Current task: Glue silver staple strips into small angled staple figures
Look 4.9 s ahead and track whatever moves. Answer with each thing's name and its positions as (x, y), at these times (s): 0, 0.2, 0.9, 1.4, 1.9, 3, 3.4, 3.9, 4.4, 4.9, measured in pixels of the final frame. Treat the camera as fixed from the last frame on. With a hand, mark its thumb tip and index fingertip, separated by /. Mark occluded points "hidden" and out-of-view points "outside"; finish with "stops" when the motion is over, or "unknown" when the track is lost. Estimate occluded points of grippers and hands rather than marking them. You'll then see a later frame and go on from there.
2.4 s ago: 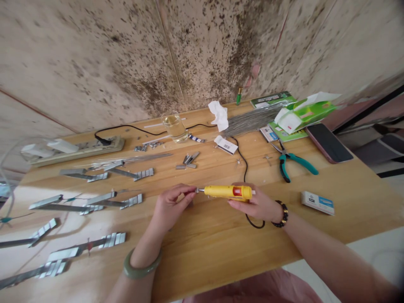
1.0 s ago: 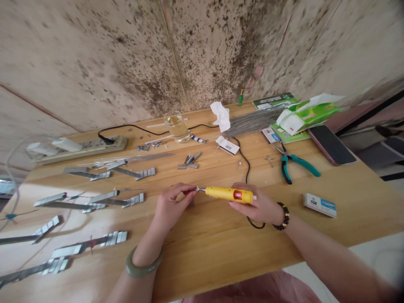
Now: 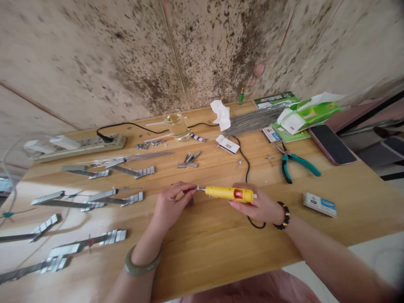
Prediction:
yellow hot glue gun: (230, 194) (230, 193) (230, 192) (230, 192) (231, 193) (230, 194) (230, 194) (232, 186) (227, 186) (228, 188)
short silver staple strip: (196, 188) (197, 189) (196, 189) (196, 188) (197, 189) (195, 188) (195, 188) (194, 186) (185, 180) (176, 176)
left hand: (194, 191)/(197, 187) (195, 192)/(198, 189) (194, 192)/(196, 188) (194, 192)/(197, 188) (194, 192)/(198, 188) (194, 191)/(197, 187) (194, 191)/(197, 187) (191, 190)/(193, 185) (183, 183)/(185, 177) (175, 179)/(178, 174)
right hand: (230, 202)/(236, 205) (231, 202)/(235, 203) (231, 200)/(236, 203) (232, 200)/(236, 204) (231, 201)/(238, 204) (231, 202)/(237, 206) (231, 202)/(238, 206) (233, 195)/(234, 195) (232, 193)/(229, 181) (230, 196)/(228, 180)

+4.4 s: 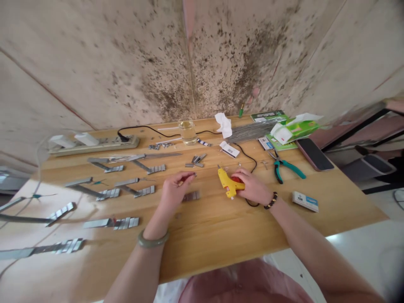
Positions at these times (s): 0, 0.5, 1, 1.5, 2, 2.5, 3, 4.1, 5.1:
short silver staple strip: (194, 175) (187, 171) (189, 172) (214, 191) (218, 223) stops
tiny silver staple piece: hidden (177, 217) (201, 220) (225, 222) (224, 221) stops
left hand: (193, 177)/(194, 173) (187, 173)/(189, 170) (188, 175)/(190, 171) (212, 193)/(213, 190) (214, 225)/(217, 223) stops
right hand: (233, 190)/(230, 179) (232, 189)/(230, 176) (180, 216)/(184, 214) (227, 224)/(227, 221) (226, 223)/(225, 220) (225, 225)/(224, 221) stops

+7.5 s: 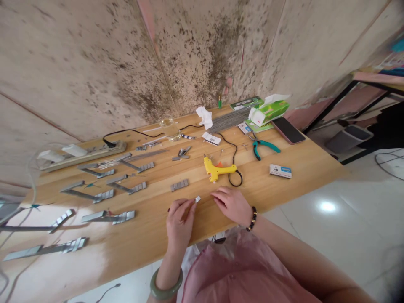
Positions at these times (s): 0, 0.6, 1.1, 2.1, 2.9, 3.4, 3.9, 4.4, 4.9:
short silver staple strip: (196, 201) (189, 199) (186, 199) (187, 202) (183, 205) (179, 207) (179, 209) (179, 208) (182, 207)
tiny silver staple piece: (198, 199) (191, 197) (187, 196) (190, 201) (185, 204) (183, 206) (182, 207) (182, 206) (184, 205)
silver staple strip: hidden hidden hidden hidden hidden hidden (181, 157) (189, 177) (198, 206)
left hand: (194, 205)/(195, 201) (188, 203)/(188, 199) (184, 202)/(184, 198) (187, 206)/(187, 203) (182, 209)/(183, 206) (175, 208)/(181, 207) (174, 209)/(181, 207) (174, 210)/(180, 207) (181, 208)/(183, 203)
right hand: (215, 199)/(210, 196) (215, 199)/(210, 197) (213, 203)/(207, 195) (216, 201)/(208, 194) (214, 203)/(208, 201) (202, 194)/(197, 196) (185, 158)/(187, 159) (192, 180)/(188, 179) (204, 207)/(197, 207)

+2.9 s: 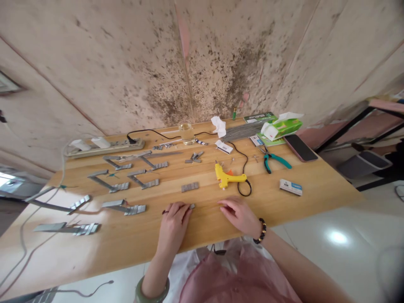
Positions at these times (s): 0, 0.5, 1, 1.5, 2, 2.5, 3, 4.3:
silver staple strip: hidden hidden (194, 160) (201, 180) (206, 209) stops
right hand: (223, 208)/(217, 205) (213, 198)/(207, 198) (197, 162)/(199, 163) (203, 182)/(199, 181) (212, 211)/(205, 209) stops

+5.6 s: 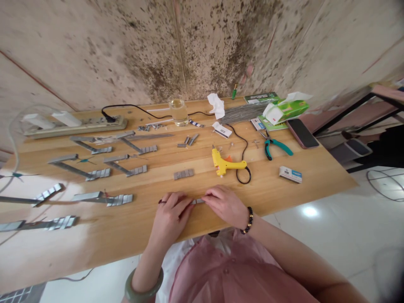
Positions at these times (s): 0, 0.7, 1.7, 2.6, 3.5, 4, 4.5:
short silver staple strip: (193, 202) (193, 202) (193, 202) (193, 202) (191, 190) (187, 191) (187, 191)
tiny silver staple piece: (195, 201) (195, 202) (196, 201) (197, 201) (194, 188) (191, 190) (191, 190)
silver staple strip: (199, 200) (199, 201) (200, 200) (202, 199) (199, 187) stops
left hand: (190, 204)/(193, 201) (191, 204)/(194, 200) (191, 203)/(194, 200) (191, 203)/(193, 199) (192, 191)/(191, 190) (185, 176)/(185, 171) (185, 177)/(187, 174)
right hand: (206, 201)/(203, 202) (205, 202)/(202, 202) (205, 201)/(201, 201) (208, 202)/(202, 195) (238, 164)/(231, 156) (197, 198)/(195, 181) (195, 199)/(193, 181)

